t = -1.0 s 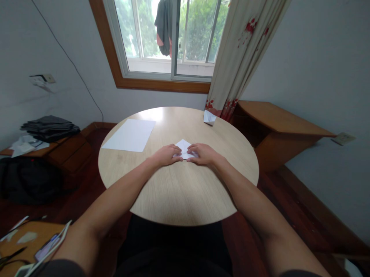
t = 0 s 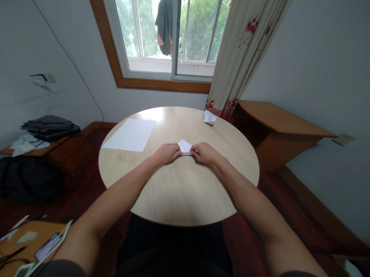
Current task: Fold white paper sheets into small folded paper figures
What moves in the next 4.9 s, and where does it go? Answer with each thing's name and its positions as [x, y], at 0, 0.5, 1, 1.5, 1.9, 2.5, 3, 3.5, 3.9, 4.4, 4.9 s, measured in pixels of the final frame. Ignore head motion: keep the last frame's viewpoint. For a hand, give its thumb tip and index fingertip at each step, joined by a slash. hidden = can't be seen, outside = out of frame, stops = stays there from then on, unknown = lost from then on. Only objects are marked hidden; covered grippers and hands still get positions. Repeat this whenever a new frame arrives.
left hand: [182, 153]/[179, 154] [179, 154]/[178, 157] [179, 154]/[179, 152] [180, 152]/[181, 148] [183, 153]/[185, 150] [181, 150]/[184, 148] [185, 157]/[188, 155] stops

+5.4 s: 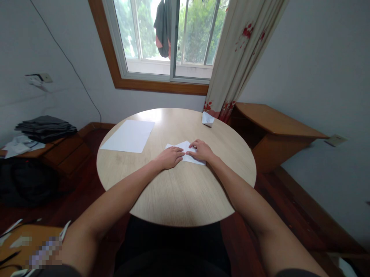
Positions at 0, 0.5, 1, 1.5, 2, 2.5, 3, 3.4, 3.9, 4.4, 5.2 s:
left hand: [183, 158]/[185, 155] [180, 157]/[181, 155] [176, 155]/[178, 154] [173, 153]/[173, 154] [170, 152]/[169, 153] [167, 150]/[165, 153] [184, 159]/[186, 152] [184, 161]/[187, 153] [184, 161]/[187, 153] [184, 161]/[187, 153] [176, 153]/[174, 150]
right hand: [186, 153]/[189, 149] [187, 153]/[189, 149] [187, 153]/[189, 149] [187, 153]/[190, 149] [187, 153]/[189, 149] [187, 153]/[189, 149] [187, 153]/[189, 148] [188, 153]/[193, 145] [194, 156]/[199, 146] [201, 158]/[203, 146] [193, 156]/[193, 148]

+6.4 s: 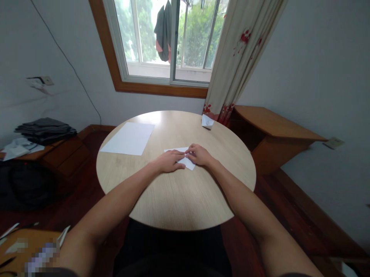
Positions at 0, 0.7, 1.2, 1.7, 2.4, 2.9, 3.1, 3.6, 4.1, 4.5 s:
left hand: [184, 166]/[186, 159] [174, 156]/[173, 148] [173, 159]/[176, 146] [173, 159]/[179, 153] [177, 164]/[181, 154] [177, 164]/[180, 154] [177, 164]/[178, 157] [177, 163]/[177, 162] [179, 158]/[180, 156] [180, 152]/[181, 147]
right hand: [188, 155]/[186, 154] [190, 157]/[192, 151] [190, 160]/[189, 147] [192, 158]/[192, 152] [190, 156]/[189, 153] [188, 155]/[188, 155] [186, 156]/[189, 157] [188, 162]/[190, 158] [189, 160]/[191, 156] [190, 155]/[191, 154]

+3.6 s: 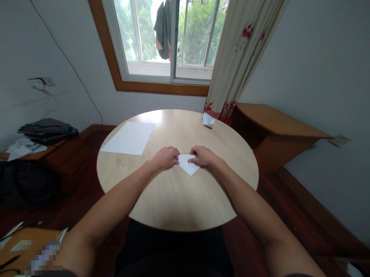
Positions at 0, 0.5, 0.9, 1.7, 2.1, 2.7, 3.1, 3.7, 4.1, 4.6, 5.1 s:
white paper folded into a hat shape: [187, 162] [188, 163] [188, 158] [186, 145] [189, 145] [194, 155] [197, 158] [198, 159] [199, 160] [200, 161] [202, 161]
left hand: [178, 163]/[178, 162] [180, 158]/[181, 155] [181, 152]/[182, 146] [179, 146]/[179, 145] [181, 145]/[181, 144] [184, 145]/[183, 147] [184, 145]/[182, 154] [186, 155]/[185, 155] [187, 155]/[184, 157] [187, 151]/[185, 158] [187, 151]/[188, 154]
right hand: [190, 161]/[191, 157] [190, 159]/[192, 156] [191, 154]/[192, 154] [188, 147]/[189, 148] [190, 147]/[191, 147] [191, 145]/[193, 149] [191, 148]/[195, 151] [192, 151]/[197, 154] [192, 153]/[197, 153] [192, 154]/[197, 154] [190, 151]/[192, 153]

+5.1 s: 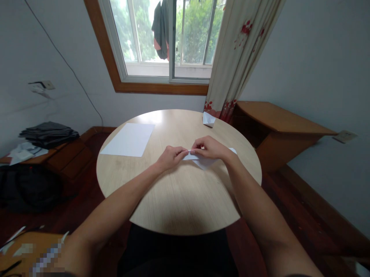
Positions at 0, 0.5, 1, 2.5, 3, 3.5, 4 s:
white paper folded into a hat shape: [203, 162] [197, 158] [192, 156] [188, 149] [188, 151] [188, 152] [186, 149]
left hand: [188, 152]/[188, 155] [187, 152]/[188, 155] [185, 150]/[186, 153] [188, 149]/[184, 151] [186, 150]/[184, 152] [187, 151]/[186, 151] [184, 150]/[182, 151]

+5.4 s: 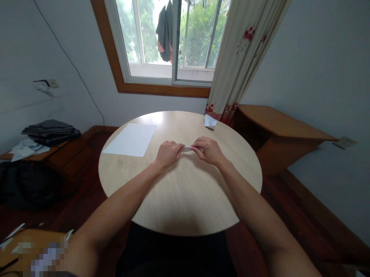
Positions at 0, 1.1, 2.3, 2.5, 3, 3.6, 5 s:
white paper folded into a hat shape: [187, 148] [188, 149] [189, 147] [189, 147] [192, 155] [189, 158] [191, 163]
left hand: [185, 148]/[183, 149] [187, 149]/[186, 149] [187, 149]/[187, 148] [187, 149]/[187, 148] [182, 152]/[179, 157] [178, 153]/[179, 152] [173, 165]/[176, 160]
right hand: [191, 148]/[191, 149] [191, 147]/[191, 149] [197, 143]/[194, 144] [199, 141]/[197, 142] [206, 137]/[205, 139] [196, 149]/[194, 145] [199, 157]/[199, 156]

